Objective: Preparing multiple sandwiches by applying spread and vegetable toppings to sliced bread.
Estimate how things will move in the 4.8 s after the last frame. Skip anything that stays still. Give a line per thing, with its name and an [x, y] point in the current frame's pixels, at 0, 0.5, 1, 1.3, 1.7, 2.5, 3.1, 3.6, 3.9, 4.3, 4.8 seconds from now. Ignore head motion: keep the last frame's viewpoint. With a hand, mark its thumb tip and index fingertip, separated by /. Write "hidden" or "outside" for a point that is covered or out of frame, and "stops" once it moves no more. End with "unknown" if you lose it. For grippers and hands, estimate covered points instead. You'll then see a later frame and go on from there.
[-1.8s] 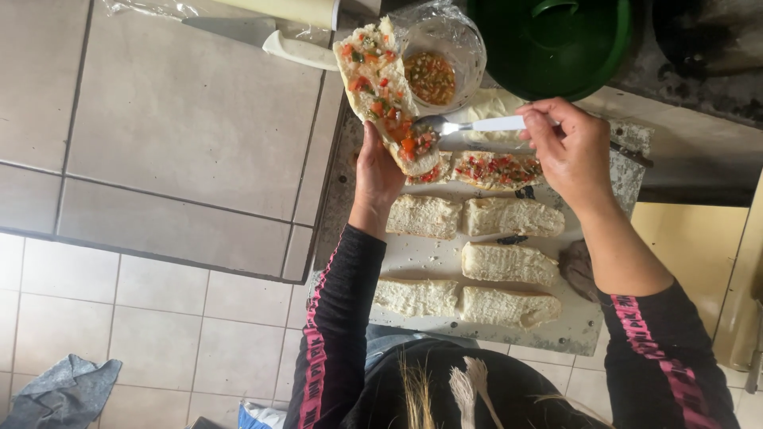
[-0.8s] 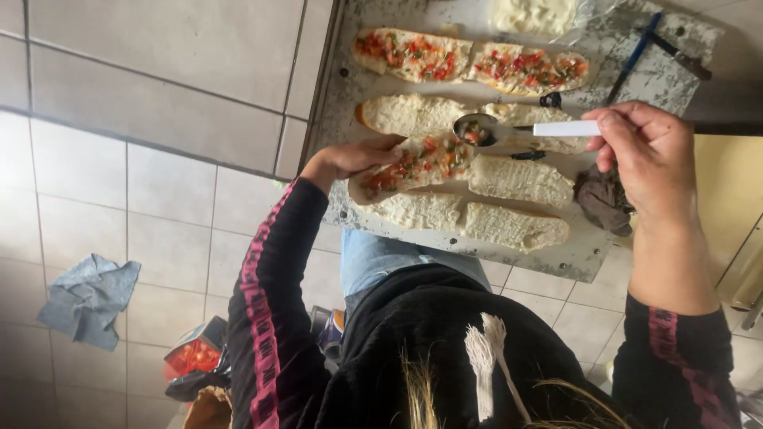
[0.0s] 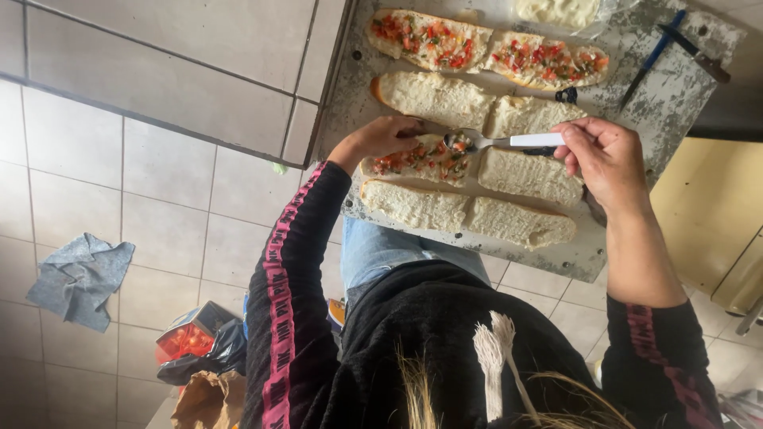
metal spoon with white handle: [508, 142] [473, 154] [456, 155] [445, 155] [390, 155] [411, 151] [482, 110] outside outside [483, 32] [455, 150]
left hand: [417, 144]/[421, 129] [389, 167]/[380, 155] [379, 166]/[373, 152] [373, 157]/[360, 153] outside/[486, 427] [372, 186]/[362, 139] [370, 175]/[361, 135] [375, 178]/[366, 139] [376, 184]/[368, 141] [374, 178]/[368, 139] [374, 177]/[368, 135]
right hand: [566, 131]/[554, 134] [513, 150]/[509, 149] [493, 151]/[489, 146] [470, 150]/[466, 146] [407, 159]/[413, 155] [434, 143]/[435, 145] [538, 99]/[531, 100] unknown

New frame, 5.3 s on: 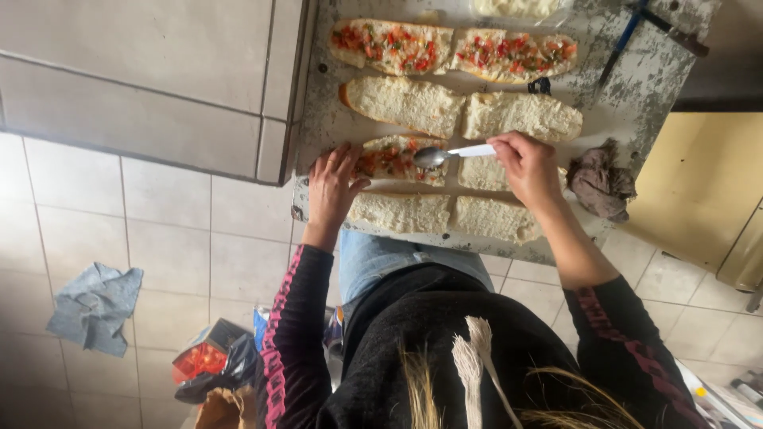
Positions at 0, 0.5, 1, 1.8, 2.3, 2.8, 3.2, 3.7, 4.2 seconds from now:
metal spoon with white handle: [459, 153] [457, 52] outside outside [557, 155] [533, 179] [576, 186] outside outside
left hand: [368, 187]/[357, 148] [397, 187]/[384, 142] [396, 182]/[383, 138] [414, 187]/[405, 135] [473, 196]/[485, 149] [467, 192]/[483, 142] [469, 192]/[482, 146] outside outside

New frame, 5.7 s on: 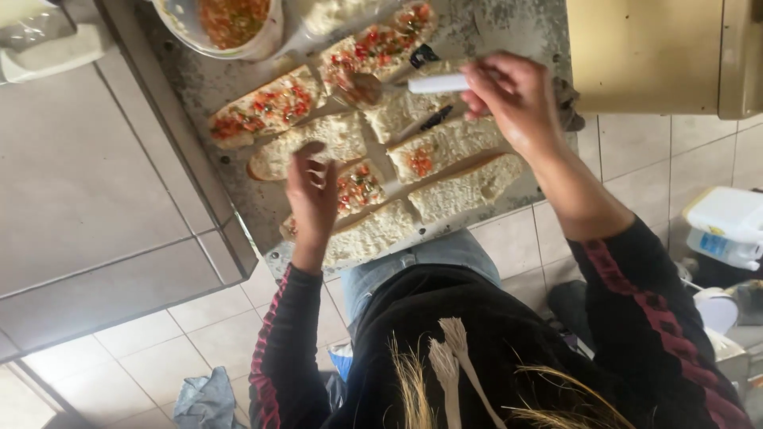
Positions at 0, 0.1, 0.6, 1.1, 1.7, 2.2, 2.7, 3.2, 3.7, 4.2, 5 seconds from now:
metal spoon with white handle: [410, 86] [448, 113] [496, 144] [510, 136] outside [258, 16] [286, 52] [269, 26] [425, 68] [492, 138] [541, 138]
clear plastic tub of salsa: [227, 24] [227, 24] [227, 24] [227, 24] [217, 13] [219, 8] [226, 9] [197, 7] [216, 6] stops
left hand: [332, 162]/[319, 146] [378, 179]/[362, 155] [412, 185]/[398, 140] [414, 188]/[400, 145] [213, 63]/[180, 43] [248, 76]/[195, 47] [258, 81]/[206, 56] [232, 73]/[189, 55] [372, 161]/[353, 134] [410, 183]/[394, 135] [407, 188]/[395, 140]
right hand: [470, 72]/[463, 73] [505, 103]/[497, 101] [529, 152]/[528, 150] [554, 147]/[551, 146] outside [282, 11]/[285, 7] [325, 50]/[321, 46] [324, 18]/[321, 23] [487, 68]/[480, 69] [530, 149]/[531, 144] [583, 147]/[580, 146]

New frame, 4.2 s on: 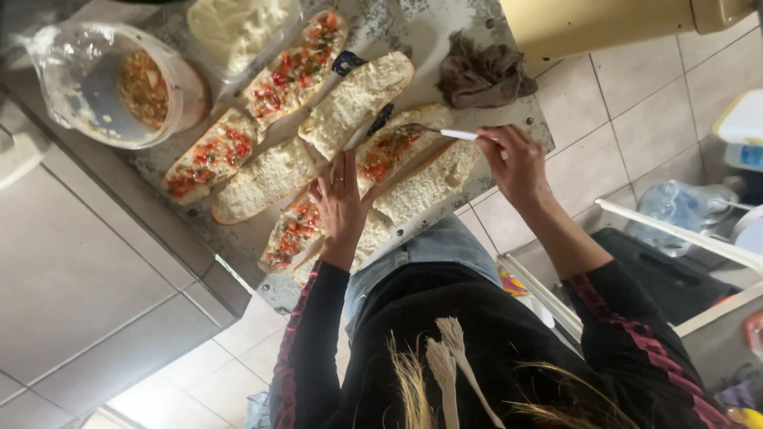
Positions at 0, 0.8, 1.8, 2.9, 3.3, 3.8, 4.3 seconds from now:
metal spoon with white handle: [444, 132] [496, 120] [185, 87] [465, 89] [488, 103] [480, 107] [411, 149]
left hand: [379, 190]/[347, 151] [379, 195]/[351, 155] [219, 212]/[177, 201] [374, 195]/[345, 160] [373, 194]/[342, 157] [370, 197]/[340, 158] [373, 196]/[335, 159]
right hand: [484, 135]/[485, 129] [541, 120]/[538, 119] [179, 48]/[189, 56] [508, 55]/[503, 58] [525, 84]/[523, 90] [523, 96]/[522, 98] [451, 137]/[448, 137]

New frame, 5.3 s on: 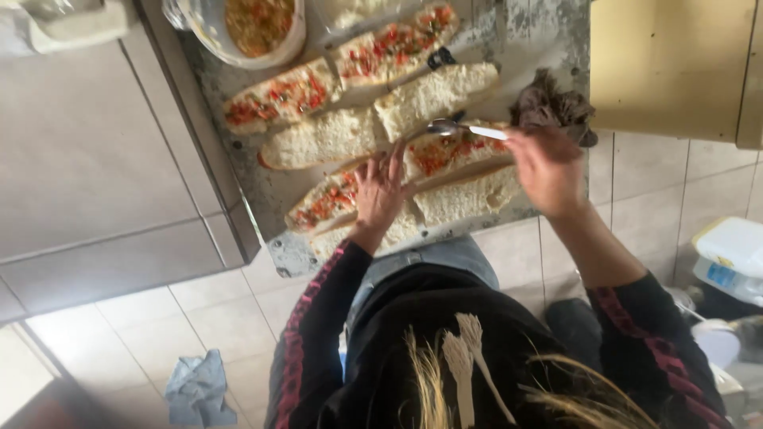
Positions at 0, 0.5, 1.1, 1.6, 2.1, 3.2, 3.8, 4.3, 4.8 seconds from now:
metal spoon with white handle: [472, 130] [300, 32] outside [396, 5] [406, 51] [494, 34] outside [455, 16] [453, 56]
left hand: [412, 186]/[400, 139] [372, 136]/[357, 104] [345, 62]/[330, 28] [353, 79]/[319, 38] [356, 96]/[336, 41] [366, 95]/[341, 34] [373, 91]/[353, 28] [374, 94]/[352, 36] [373, 88]/[356, 37]
right hand: [508, 139]/[513, 138] [342, 39]/[346, 42] outside outside [435, 61]/[446, 66] [544, 42]/[539, 43] outside [520, 10]/[515, 9] [502, 59]/[501, 57]

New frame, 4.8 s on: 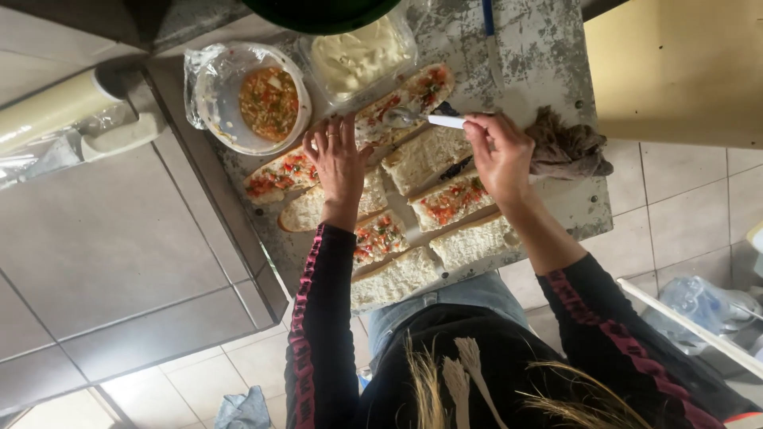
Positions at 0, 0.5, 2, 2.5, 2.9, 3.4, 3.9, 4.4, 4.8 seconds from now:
metal spoon with white handle: [434, 119] [488, 82] [490, 73] [480, 69] [512, 52] [632, 279] [537, 42] [513, 37] [405, 40]
left hand: [371, 150]/[348, 112] [371, 149]/[348, 112] [402, 106]/[419, 79] [408, 107]/[429, 78] [401, 107]/[420, 87] [404, 118]/[413, 96] [415, 128]/[388, 85] [409, 131]/[383, 88] [412, 175]/[395, 150]
right hand: [480, 116]/[479, 114] [542, 78]/[536, 81] [539, 59]/[535, 59] [533, 53]/[525, 62] [583, 28]/[576, 32] [705, 162]/[703, 165] [610, 2]/[602, 10] [564, 9]/[561, 15] [449, 22]/[444, 15]

